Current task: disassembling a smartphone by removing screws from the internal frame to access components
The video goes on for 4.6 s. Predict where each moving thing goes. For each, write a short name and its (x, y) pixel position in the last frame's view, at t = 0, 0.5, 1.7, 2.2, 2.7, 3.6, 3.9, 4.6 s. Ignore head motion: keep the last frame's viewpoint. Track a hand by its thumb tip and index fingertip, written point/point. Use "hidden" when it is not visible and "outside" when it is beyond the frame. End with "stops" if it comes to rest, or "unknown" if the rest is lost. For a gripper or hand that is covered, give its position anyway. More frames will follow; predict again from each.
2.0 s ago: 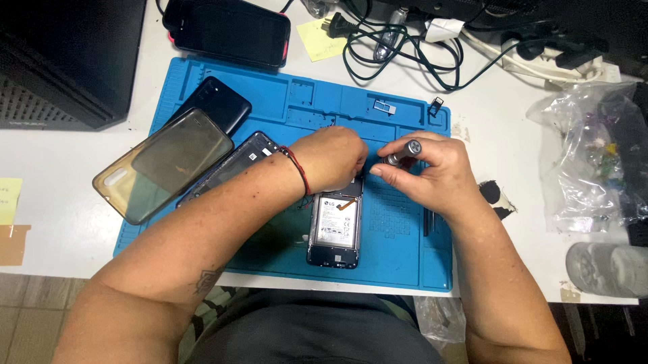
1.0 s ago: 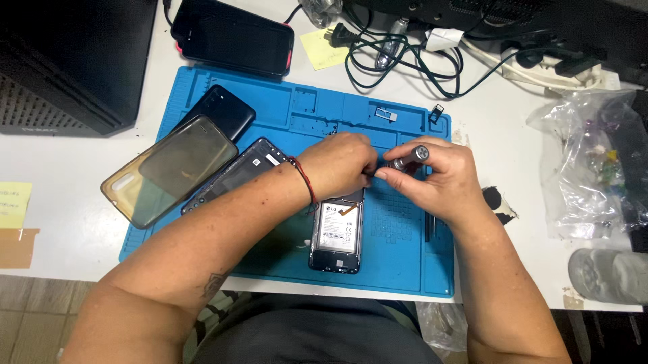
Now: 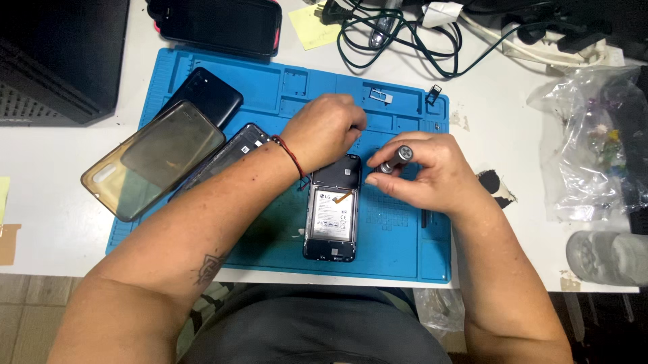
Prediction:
gray metal precision screwdriver: (390, 165) (383, 168) (405, 135) hidden hidden (405, 152) (390, 167) (388, 169)
left hand: (356, 129)/(357, 131) (356, 134)/(354, 136) (405, 163)/(404, 160) (402, 155)/(401, 153) (407, 161)/(403, 158) (397, 134)/(405, 119) (361, 161)/(357, 168) (349, 174)/(345, 176)
right hand: (368, 178)/(371, 163) (361, 180)/(365, 167) (367, 183)/(383, 106) (404, 151)/(424, 83) (371, 193)/(390, 95) (380, 172)/(386, 155) (365, 186)/(367, 168) (363, 185)/(364, 170)

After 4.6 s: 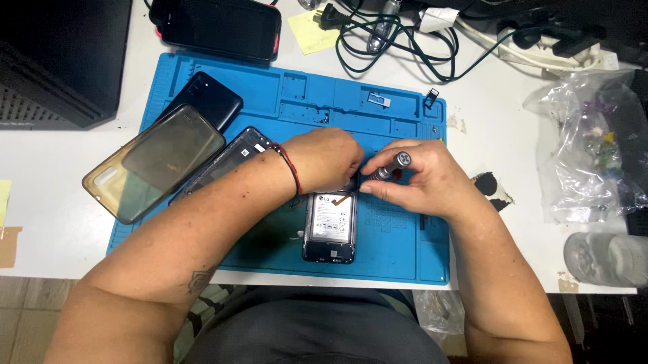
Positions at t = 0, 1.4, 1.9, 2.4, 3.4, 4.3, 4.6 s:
left hand: (348, 176)/(345, 179) (361, 154)/(360, 159) (395, 188)/(405, 184) (396, 165)/(396, 162) (400, 169)/(402, 165) (405, 179)/(413, 168) (406, 180)/(411, 165)
right hand: (362, 187)/(363, 172) (360, 195)/(359, 178) (369, 192)/(369, 185) (371, 169)/(380, 117) (363, 204)/(370, 141) (370, 193)/(368, 172) (371, 188)/(375, 174)

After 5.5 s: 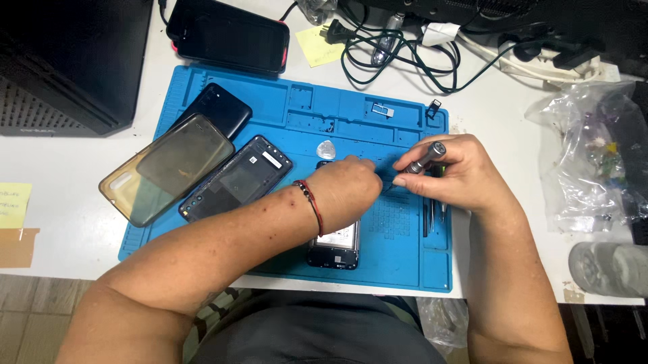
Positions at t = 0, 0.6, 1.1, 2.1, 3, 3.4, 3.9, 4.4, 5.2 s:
gray metal precision screwdriver: (418, 165) (419, 160) (415, 153) (367, 176) (364, 177) (351, 185) hidden hidden hidden
left hand: (357, 189)/(360, 191) (357, 176)/(356, 174) (355, 139)/(353, 143) (338, 176)/(327, 173) (337, 175)/(328, 172) (363, 147)/(362, 143) (376, 191)/(380, 176) (377, 187)/(385, 171) (385, 182)/(390, 164)
right hand: (396, 181)/(395, 164) (395, 178)/(396, 161) (392, 165)/(395, 151) (344, 186)/(348, 174) (340, 186)/(344, 175) (328, 198)/(333, 184) (342, 194)/(344, 181) (339, 193)/(355, 122) (336, 190)/(362, 109)

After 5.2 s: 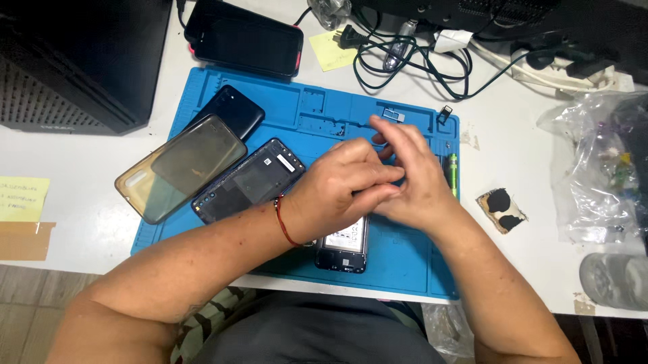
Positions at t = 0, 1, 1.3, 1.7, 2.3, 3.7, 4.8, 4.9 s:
gray metal precision screwdriver: hidden (377, 171) (379, 175) (398, 167) (398, 166) (397, 167) (376, 181) (375, 181)
left hand: (397, 189)/(403, 171) (390, 185)/(395, 148) (356, 157)/(363, 148) (345, 191)/(347, 195) (342, 190)/(348, 193) (352, 195)/(351, 192) (336, 194)/(337, 190) (336, 194)/(338, 191)
right hand: (347, 195)/(375, 117) (352, 190)/(356, 178) (356, 190)/(361, 174) (375, 181)/(382, 166) (377, 181)/(384, 166) (375, 182)/(382, 166) (355, 191)/(359, 177) (355, 192)/(358, 177)

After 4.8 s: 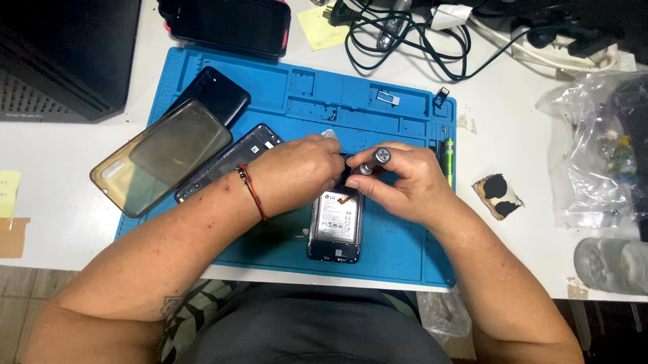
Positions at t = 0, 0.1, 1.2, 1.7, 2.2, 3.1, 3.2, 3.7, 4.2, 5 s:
left hand: (328, 180)/(329, 176) (328, 180)/(330, 177) (328, 181)/(332, 180) (340, 184)/(343, 181) (347, 188)/(347, 179) (371, 164)/(376, 153) (373, 165)/(378, 154) (379, 174)/(386, 164) (377, 170)/(383, 159) (377, 167)/(383, 157)
right hand: (346, 178)/(351, 163) (347, 178)/(350, 163) (343, 178)/(343, 166) (345, 180)/(348, 148) (341, 184)/(348, 168) (371, 159)/(367, 129) (370, 173)/(367, 125) (379, 163)/(395, 107) (361, 182)/(388, 101) (347, 177)/(358, 171)

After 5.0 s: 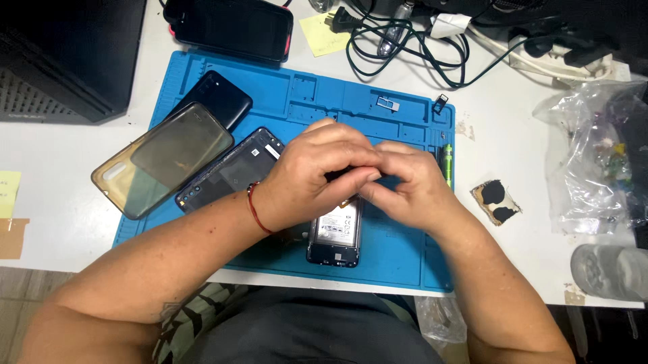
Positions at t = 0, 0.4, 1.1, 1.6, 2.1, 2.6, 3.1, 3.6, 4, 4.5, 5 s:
gray metal precision screwdriver: hidden (369, 169) (369, 172) (377, 169) (374, 169) (367, 174) (377, 168) (401, 136) (401, 136) (359, 169) (348, 173)
left hand: (378, 173)/(384, 163) (376, 172)/(385, 161) (333, 159)/(347, 151) (338, 187)/(338, 188) (337, 186)/(340, 185) (327, 177)/(327, 181) (335, 183)/(338, 175) (357, 177)/(374, 151) (348, 176)/(372, 154) (322, 168)/(319, 163) (321, 172)/(312, 171)
right hand: (348, 182)/(359, 176) (338, 195)/(359, 169) (357, 183)/(357, 165) (363, 179)/(365, 163) (361, 179)/(363, 163) (354, 183)/(355, 169) (363, 175)/(367, 161) (389, 143)/(397, 127) (389, 142)/(397, 127) (348, 174)/(353, 161) (335, 179)/(338, 168)

